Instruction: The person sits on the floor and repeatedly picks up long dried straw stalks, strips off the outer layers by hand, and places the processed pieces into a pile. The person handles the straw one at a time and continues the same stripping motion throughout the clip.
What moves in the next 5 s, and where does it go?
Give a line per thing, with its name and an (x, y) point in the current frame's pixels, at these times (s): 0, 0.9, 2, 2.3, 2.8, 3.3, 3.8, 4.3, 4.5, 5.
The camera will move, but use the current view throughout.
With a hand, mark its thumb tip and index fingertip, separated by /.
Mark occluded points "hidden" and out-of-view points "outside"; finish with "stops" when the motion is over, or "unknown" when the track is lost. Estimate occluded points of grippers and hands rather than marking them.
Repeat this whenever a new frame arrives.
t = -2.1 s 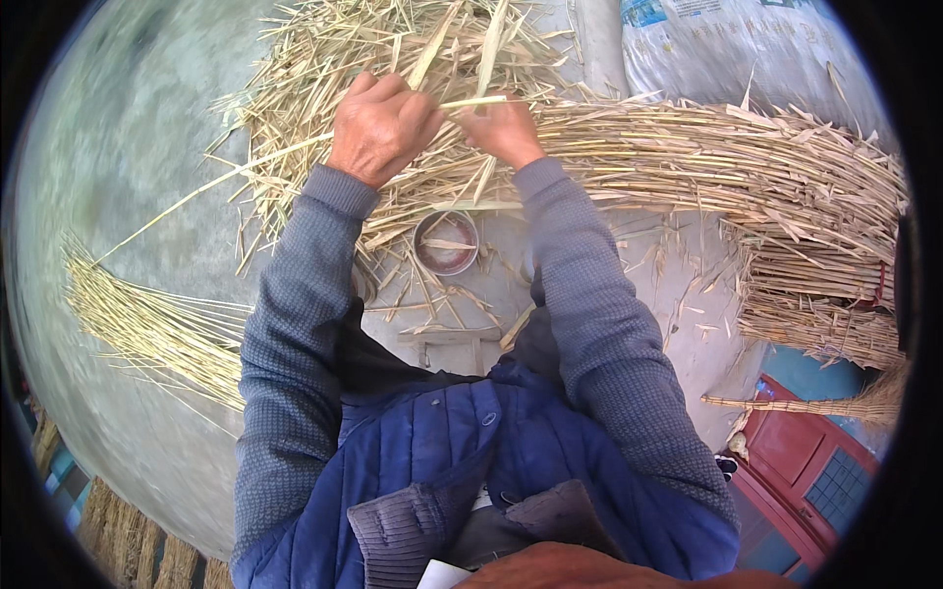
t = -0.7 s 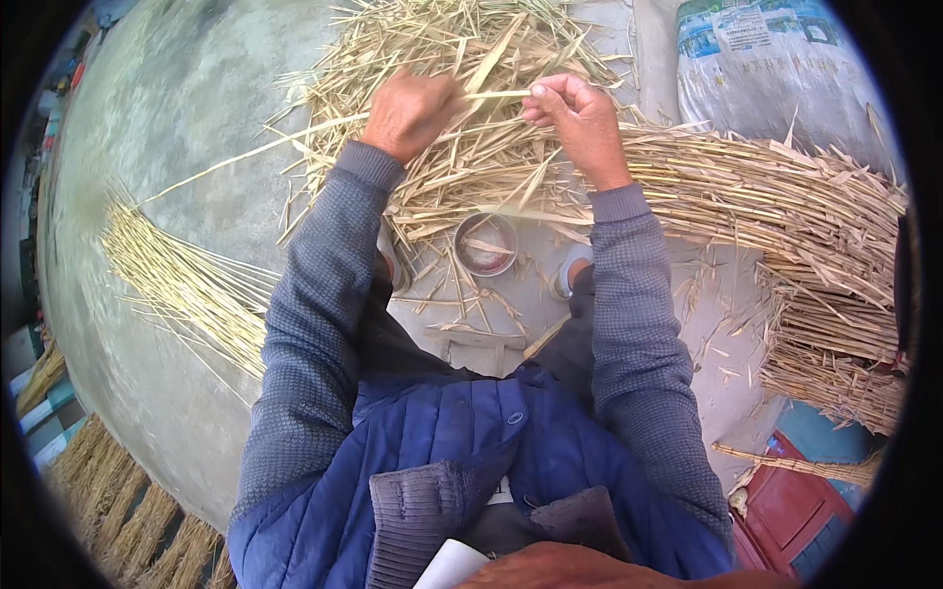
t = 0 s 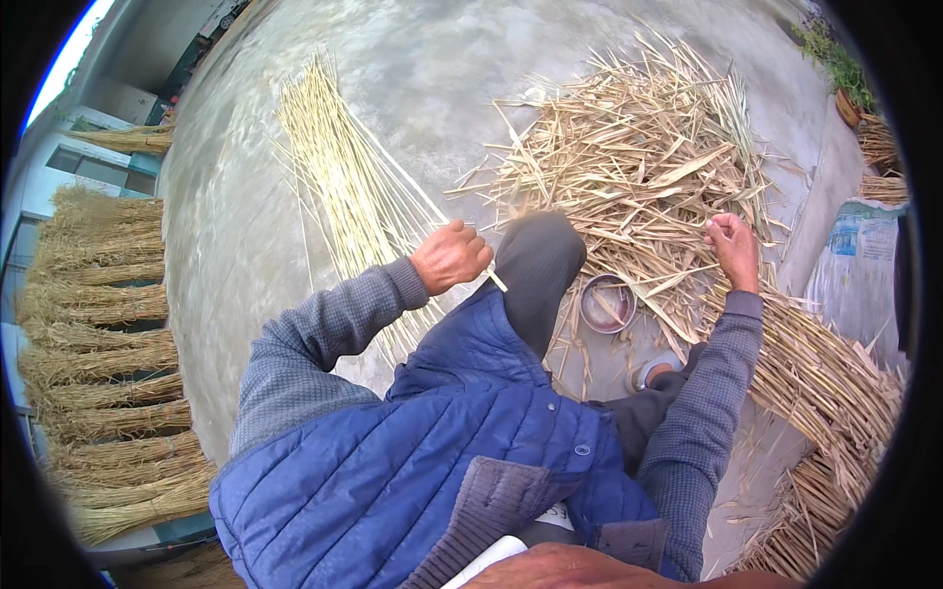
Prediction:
long dried straw stalk: hidden hidden hidden hidden hidden hidden hidden (859, 365) (864, 320) (807, 223)
short dried husk scrap: (607, 306) (607, 306) (607, 306) (607, 306) (607, 306) (594, 327) hidden hidden hidden hidden
left hand: (472, 261)/(474, 254) (363, 272)/(371, 272) (594, 247)/(617, 227) (590, 247)/(611, 227) (603, 279)/(607, 271) (587, 312)/(591, 306) (635, 245)/(654, 240) (658, 218)/(651, 210) (663, 211)/(655, 195) (656, 176)/(657, 171)
right hand: (708, 223)/(710, 225) (705, 262)/(711, 272) (709, 142)/(700, 144) (694, 216)/(694, 220) (709, 329)/(706, 331) (705, 341)/(704, 342) (800, 341)/(804, 346) (829, 320)/(825, 324) (838, 288)/(832, 296) (779, 196)/(774, 201)

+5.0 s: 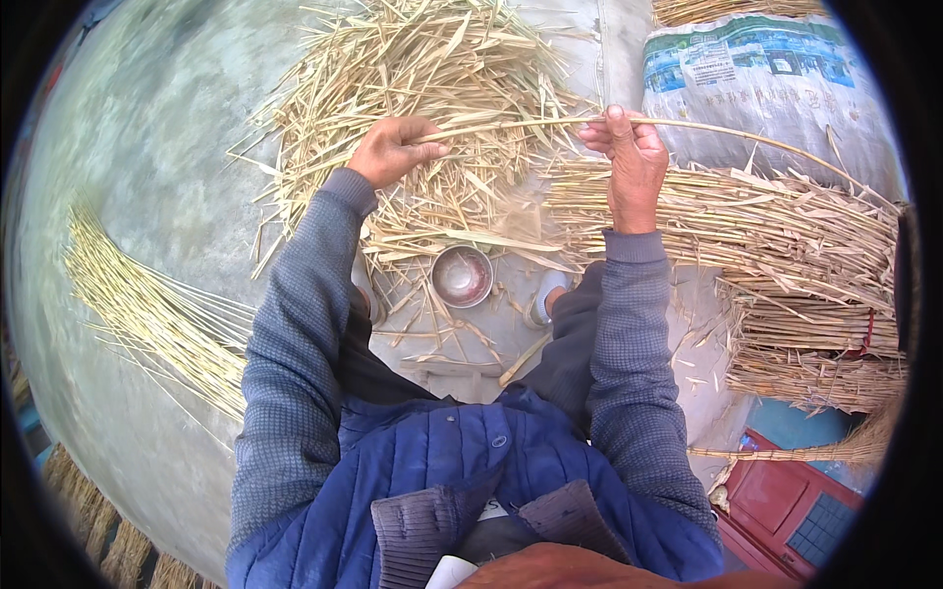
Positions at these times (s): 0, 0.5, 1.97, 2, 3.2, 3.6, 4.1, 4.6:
long dried straw stalk: (656, 121) (656, 127) (627, 137) (626, 137) (644, 131) (635, 129) (618, 136) (615, 134)
left hand: (445, 151)/(442, 142) (444, 144)/(442, 141) (417, 89)/(415, 91) (401, 81)/(400, 83) (441, 151)/(433, 141) (507, 140)/(500, 142) (463, 142)/(456, 142) (442, 115)/(439, 115)
right hand: (613, 109)/(603, 112) (623, 114)/(613, 118) (642, 124)/(633, 132) (642, 124)/(633, 133) (591, 120)/(580, 124) (562, 127)/(556, 128) (572, 126)/(563, 126) (577, 128)/(571, 125)

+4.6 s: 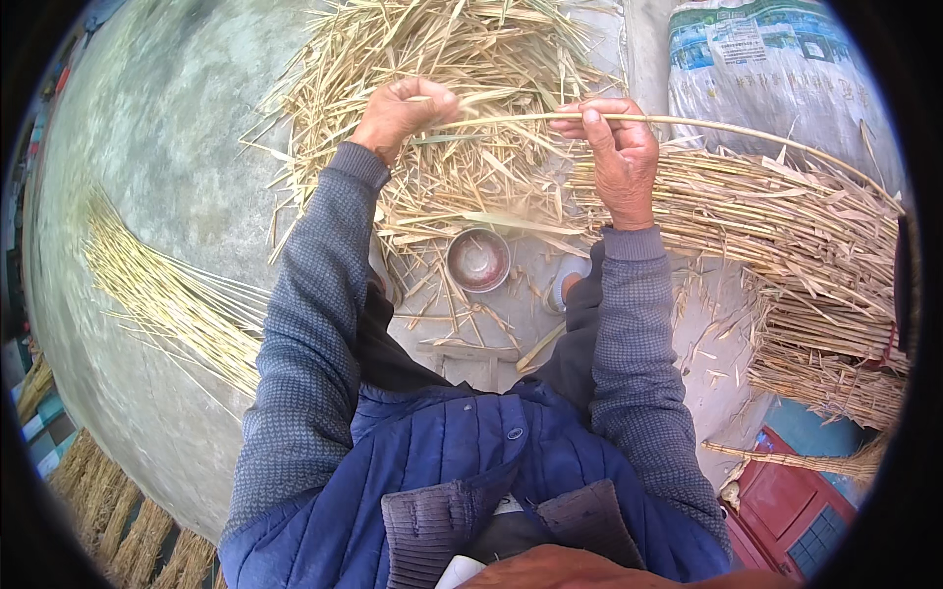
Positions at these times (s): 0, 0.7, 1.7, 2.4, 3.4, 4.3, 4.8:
long dried straw stalk: (634, 118) (628, 109) (612, 115) (615, 112) (553, 109) (556, 112) (542, 110)
left hand: (444, 98)/(442, 97) (467, 129)/(461, 114) (493, 128)/(489, 119) (395, 65)/(393, 67) (487, 120)/(478, 110) (441, 108)/(437, 106) (480, 107)/(473, 85)
right hand: (590, 111)/(584, 107) (557, 104)/(552, 105) (553, 106)/(547, 108) (585, 102)/(580, 106) (541, 103)/(532, 108) (578, 107)/(569, 101) (542, 107)/(533, 100)

